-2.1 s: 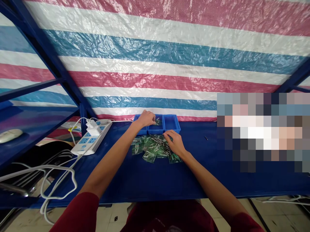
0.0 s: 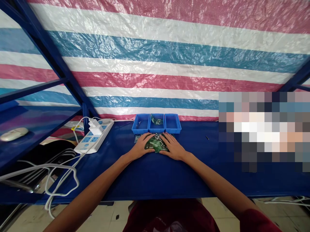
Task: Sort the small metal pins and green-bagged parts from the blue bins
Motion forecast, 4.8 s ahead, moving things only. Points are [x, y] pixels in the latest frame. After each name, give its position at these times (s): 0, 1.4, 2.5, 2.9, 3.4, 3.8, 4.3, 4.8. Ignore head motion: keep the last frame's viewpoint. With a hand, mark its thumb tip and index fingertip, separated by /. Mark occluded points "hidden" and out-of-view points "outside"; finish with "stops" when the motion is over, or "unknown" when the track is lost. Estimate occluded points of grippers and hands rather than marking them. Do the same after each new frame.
left hand: [155, 149]/[155, 134] [155, 152]/[154, 135] [155, 152]/[155, 135] [154, 150]/[154, 135] [156, 132]/[156, 127] [158, 132]/[158, 131] [155, 134]/[156, 135] [156, 134]/[156, 133]

